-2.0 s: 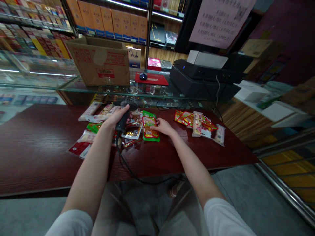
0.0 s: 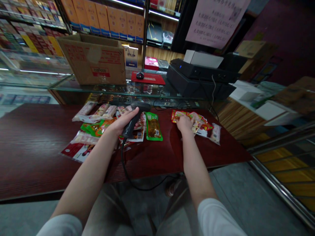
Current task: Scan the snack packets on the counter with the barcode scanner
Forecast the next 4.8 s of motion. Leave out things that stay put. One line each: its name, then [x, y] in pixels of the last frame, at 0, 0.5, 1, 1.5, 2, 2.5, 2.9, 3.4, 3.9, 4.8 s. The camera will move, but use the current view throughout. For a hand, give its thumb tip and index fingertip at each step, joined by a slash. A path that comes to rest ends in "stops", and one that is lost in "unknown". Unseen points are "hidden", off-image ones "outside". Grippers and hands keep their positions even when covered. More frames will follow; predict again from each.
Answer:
black barcode scanner: [134, 118] [133, 118] [135, 118] [146, 126] [138, 119] [121, 116] [123, 115] [124, 117] [139, 121] [131, 116]
green snack packet: [154, 127] [154, 126] [170, 118] [175, 110] [192, 113] [187, 122] [193, 119] stops
small orange snack packet: hidden hidden [150, 124] [150, 124] [150, 124] [150, 124] [150, 124] [154, 124] [164, 116] [177, 109]
left hand: [140, 107]/[142, 116] [140, 106]/[142, 114] [140, 107]/[144, 115] [155, 119]/[152, 128] [144, 109]/[145, 118] [126, 101]/[131, 109] [128, 102]/[133, 109] [130, 103]/[134, 112] [148, 112]/[146, 120] [136, 104]/[138, 114]
right hand: [178, 120]/[178, 119] [153, 124]/[159, 116] [168, 116]/[171, 113] [173, 108]/[175, 107] [191, 109]/[199, 105] [184, 112]/[188, 106] [148, 128]/[155, 122] [153, 128]/[161, 124] [162, 122]/[165, 116] [175, 114]/[186, 105]

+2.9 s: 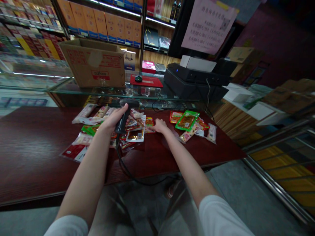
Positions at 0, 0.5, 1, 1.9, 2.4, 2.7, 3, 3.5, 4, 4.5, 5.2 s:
black barcode scanner: [124, 117] [125, 118] [140, 122] [131, 118] [122, 120] [128, 122] [125, 119] [139, 123] [143, 126] [128, 118] [125, 117]
small orange snack packet: [150, 125] [153, 125] [163, 117] [176, 110] [175, 117] [178, 117] [178, 117] [178, 117] [178, 117] [178, 117] hidden
white-edged dark snack packet: [136, 134] [136, 134] [136, 134] [136, 134] [136, 134] [136, 134] [149, 128] [174, 109] [174, 110] [188, 115] [178, 114]
left hand: [129, 104]/[133, 111] [131, 105]/[134, 113] [148, 113]/[146, 121] [137, 106]/[138, 115] [131, 109]/[130, 113] [135, 111]/[134, 117] [131, 108]/[133, 114] [145, 114]/[148, 122] [150, 117]/[149, 124] [133, 106]/[137, 113] [129, 105]/[132, 111]
right hand: [147, 130]/[154, 123] [152, 129]/[160, 125] [160, 123]/[163, 117] [173, 116]/[183, 107] [174, 116]/[176, 111] [149, 121]/[150, 121] [155, 120]/[156, 120] [178, 109]/[179, 110] [177, 109]/[178, 109] [189, 115]/[197, 110] [161, 119]/[163, 115]

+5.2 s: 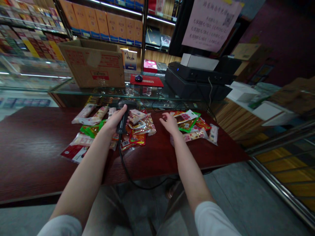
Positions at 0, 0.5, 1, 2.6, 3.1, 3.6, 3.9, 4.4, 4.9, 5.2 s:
black barcode scanner: [123, 117] [123, 118] hidden hidden [104, 118] [126, 127] [127, 128] [116, 122] [107, 118] [105, 120]
pale nougat bar: hidden [150, 126] [162, 116] [159, 121] stops
red and clear snack packet: [148, 125] [148, 125] [148, 125] [148, 125] [140, 118] [149, 107] [155, 109] [176, 116] [180, 121] [174, 124]
right hand: [161, 120]/[163, 116] [148, 128]/[152, 125] [164, 118]/[162, 113] [154, 119]/[156, 114] [155, 118]/[156, 114] [161, 115]/[163, 111] [165, 115]/[168, 106] [159, 121]/[161, 116] [166, 121]/[167, 119] [146, 117]/[147, 109]

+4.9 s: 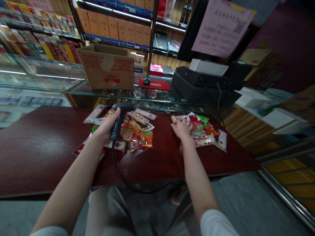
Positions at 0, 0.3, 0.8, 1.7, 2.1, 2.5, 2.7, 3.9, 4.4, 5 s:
black barcode scanner: [119, 120] [117, 122] [122, 123] [135, 127] [124, 118] [122, 119] [124, 120] [126, 119] [119, 120] [120, 119]
red and clear snack packet: [193, 126] [188, 132] stops
pink-white nougat bar: [146, 114] [143, 114] [160, 112] [175, 114] [178, 121] stops
pale nougat bar: [138, 118] [138, 118] [138, 118] [138, 118] [138, 118] [137, 116] [154, 115] [190, 116] [186, 119] [186, 119]
white-edged dark snack packet: [146, 126] [146, 126] [146, 126] [146, 126] [146, 126] [146, 126] [146, 126] [146, 126] [139, 121] [153, 116]
left hand: [121, 108]/[129, 116] [120, 108]/[129, 116] [126, 110]/[133, 120] [140, 114]/[145, 124] [127, 104]/[132, 111] [124, 106]/[129, 114] [129, 106]/[133, 114] [129, 105]/[135, 114] [122, 106]/[126, 112] [124, 105]/[126, 113]
right hand: [174, 124]/[174, 123] [153, 120]/[154, 112] [166, 120]/[168, 115] [179, 121]/[181, 117] [161, 120]/[165, 113] [146, 118]/[149, 116] [164, 116]/[164, 115] [193, 120]/[196, 120] [144, 129]/[149, 122] [158, 120]/[163, 114]

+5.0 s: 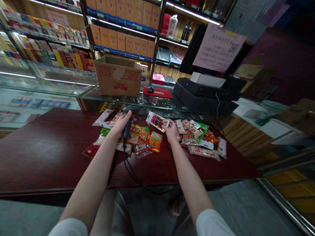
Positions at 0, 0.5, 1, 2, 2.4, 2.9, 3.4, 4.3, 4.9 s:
black barcode scanner: [128, 123] [140, 127] [145, 131] [134, 126] [133, 126] [138, 128] [150, 136] [138, 127] [130, 122]
white-edged dark snack packet: [157, 121] [161, 121] [162, 122] [194, 128] [194, 128] [194, 128] [194, 128] hidden hidden
small orange snack packet: [155, 142] [155, 142] [155, 142] [155, 142] [161, 138] [180, 127] [179, 131] [194, 127] [195, 128]
small orange snack packet: [141, 133] [141, 133] [141, 133] [141, 133] [141, 133] [141, 133] [141, 133] [141, 133] [154, 130]
left hand: [133, 110]/[134, 117] [144, 117]/[148, 125] [151, 121]/[152, 129] [138, 113]/[141, 120] [137, 113]/[142, 119] [142, 117]/[149, 123] [157, 128]/[161, 136] unknown
right hand: [162, 125]/[166, 120] [165, 123]/[167, 121] [162, 124]/[163, 122] [166, 135]/[168, 130] [159, 137]/[163, 129] [179, 121]/[178, 118] [178, 121]/[176, 117] [181, 125]/[181, 122] [152, 136]/[156, 125]

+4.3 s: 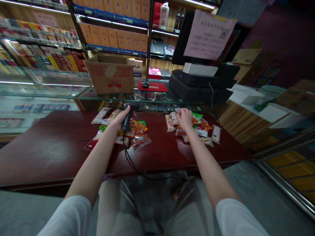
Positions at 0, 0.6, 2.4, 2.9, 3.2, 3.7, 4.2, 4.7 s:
black barcode scanner: [133, 121] [125, 117] [125, 119] [122, 119] [120, 119] [131, 121] [134, 123] [137, 123]
small orange snack packet: [138, 127] [149, 123] [190, 116] [193, 119] stops
red and clear snack packet: [141, 140] [141, 140] [141, 140] [141, 140] [145, 138] [153, 138] [156, 132] [158, 126]
right hand: [175, 116]/[175, 113] [148, 129]/[152, 119] [192, 113]/[196, 112] [163, 123]/[164, 121] [144, 132]/[148, 130] [154, 127]/[156, 124] unknown

